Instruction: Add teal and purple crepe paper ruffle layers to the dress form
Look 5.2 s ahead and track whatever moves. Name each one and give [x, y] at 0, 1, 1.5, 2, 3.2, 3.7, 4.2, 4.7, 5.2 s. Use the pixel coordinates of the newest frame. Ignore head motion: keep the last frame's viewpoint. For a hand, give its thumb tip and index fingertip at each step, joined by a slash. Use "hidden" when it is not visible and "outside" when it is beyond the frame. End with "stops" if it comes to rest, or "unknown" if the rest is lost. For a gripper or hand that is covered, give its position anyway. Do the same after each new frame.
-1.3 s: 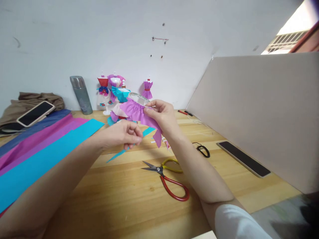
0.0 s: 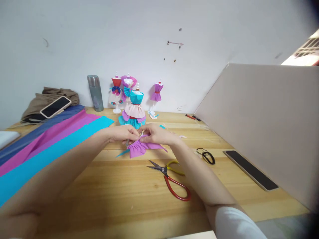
pleated purple crepe paper: [139, 147] [138, 160] [140, 156] [142, 153] [141, 152] [142, 153] [141, 152] stops
thin white tape roll: [137, 137] [140, 148] [139, 143] [139, 140] [136, 140] [137, 141] [135, 138] [133, 136] [132, 135]
left hand: [142, 141]/[131, 143] [137, 153]/[130, 159] [139, 149]/[134, 157] unknown
right hand: [140, 140]/[138, 139] [142, 155]/[139, 148] [145, 150]/[145, 143] [147, 149]/[149, 152] [146, 149]/[145, 153] [145, 150]/[148, 155] [141, 148]/[145, 152] [138, 145]/[143, 148] [140, 146]/[143, 149]

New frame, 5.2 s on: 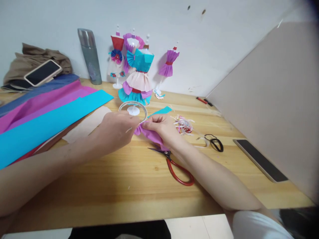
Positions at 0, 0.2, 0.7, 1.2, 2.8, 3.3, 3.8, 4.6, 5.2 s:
pleated purple crepe paper: [142, 131] [145, 131] [143, 130] [142, 131] [140, 133] [139, 134] stops
thin white tape roll: [133, 112] [133, 111] [133, 112] [133, 114] [134, 115] [134, 116] [135, 118] [136, 119] [134, 117]
right hand: [141, 125]/[145, 128] [142, 125]/[145, 129] [144, 124]/[148, 130] [145, 126]/[147, 131] [142, 127]/[144, 129] [141, 128]/[144, 128] [143, 127]/[145, 128] [142, 128]/[142, 134] [143, 131]/[143, 138]

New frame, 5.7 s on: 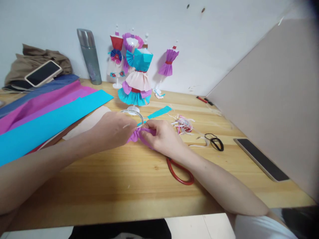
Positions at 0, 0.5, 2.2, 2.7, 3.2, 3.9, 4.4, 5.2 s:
pleated purple crepe paper: [136, 135] [134, 135] [137, 138] [142, 133] [144, 129] [107, 95] [91, 84] [94, 86]
thin white tape roll: [132, 119] [134, 121] [140, 124] [139, 114] [133, 101] hidden hidden hidden
red and yellow scissors: [173, 163] [173, 163] [173, 163] [173, 163] [176, 161] [146, 140] [119, 120] [115, 104]
left hand: [128, 127]/[124, 134] [132, 125]/[121, 130] [138, 131]/[126, 137] [132, 121]/[119, 129] [129, 115]/[117, 122] [98, 84]/[79, 101] [89, 74]/[75, 87] [89, 74]/[74, 86]
right hand: [144, 133]/[145, 138] [147, 128]/[149, 134] [150, 124]/[154, 129] [157, 128]/[164, 136] [183, 164]/[164, 150] unknown

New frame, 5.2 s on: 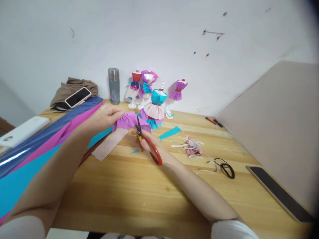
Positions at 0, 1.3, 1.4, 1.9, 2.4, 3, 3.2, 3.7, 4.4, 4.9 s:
pleated purple crepe paper: [128, 121] [130, 122] [129, 121] [130, 120] [132, 121] [134, 122] [134, 121] [134, 123] [134, 124] [126, 118]
thin white tape roll: hidden hidden hidden hidden hidden hidden hidden hidden [132, 111] [124, 104]
left hand: [125, 113]/[115, 121] [127, 113]/[118, 121] [126, 112]/[117, 121] [126, 112]/[117, 121] [128, 114]/[122, 122] [131, 114]/[126, 122] [131, 115]/[127, 121] [131, 115]/[125, 122] [132, 117]/[126, 124] [124, 113]/[119, 119]
right hand: [138, 140]/[130, 134] [147, 147]/[133, 137] [147, 147]/[133, 138] [144, 145]/[134, 136] [144, 145]/[134, 136] [146, 146]/[135, 136] [147, 145]/[135, 136] [145, 144]/[136, 139] [142, 141]/[138, 142] [136, 144]/[141, 146]

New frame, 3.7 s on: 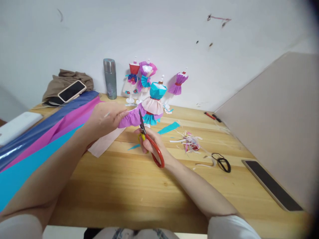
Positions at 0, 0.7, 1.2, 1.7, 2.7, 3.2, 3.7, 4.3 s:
pleated purple crepe paper: [131, 118] [131, 119] [122, 114] [115, 114] [126, 135] [115, 126] [115, 123] [134, 128]
thin white tape roll: hidden [129, 106] [119, 98] hidden [139, 129] [129, 123] [130, 112] [138, 114]
red and yellow scissors: [146, 136] [144, 135] [144, 137] hidden [127, 166] stops
flat purple crepe paper offcut: hidden hidden hidden [127, 113] [159, 141] [157, 135] [125, 149] [125, 150]
left hand: [127, 110]/[122, 117] [129, 112]/[123, 119] [120, 108]/[115, 114] [116, 103]/[100, 112] [131, 125]/[117, 131] [126, 117]/[106, 123] [119, 107]/[102, 119] [134, 117]/[124, 126]
right hand: [142, 141]/[133, 135] [140, 137]/[135, 138] [133, 141]/[138, 142] unknown

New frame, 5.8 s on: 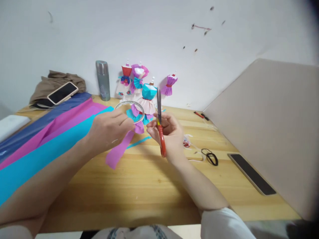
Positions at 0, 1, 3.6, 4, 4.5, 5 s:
pleated purple crepe paper: [137, 126] [141, 130] [130, 123] [137, 129] [134, 127] [135, 135]
thin white tape roll: [130, 112] [135, 118] [133, 113] [140, 118] [139, 117] [140, 125]
red and yellow scissors: [160, 126] [157, 125] [137, 177] stops
left hand: [129, 122]/[124, 133] [136, 126]/[128, 134] [127, 114]/[117, 125] [133, 120]/[124, 131] [133, 118]/[124, 129] [135, 125]/[124, 133]

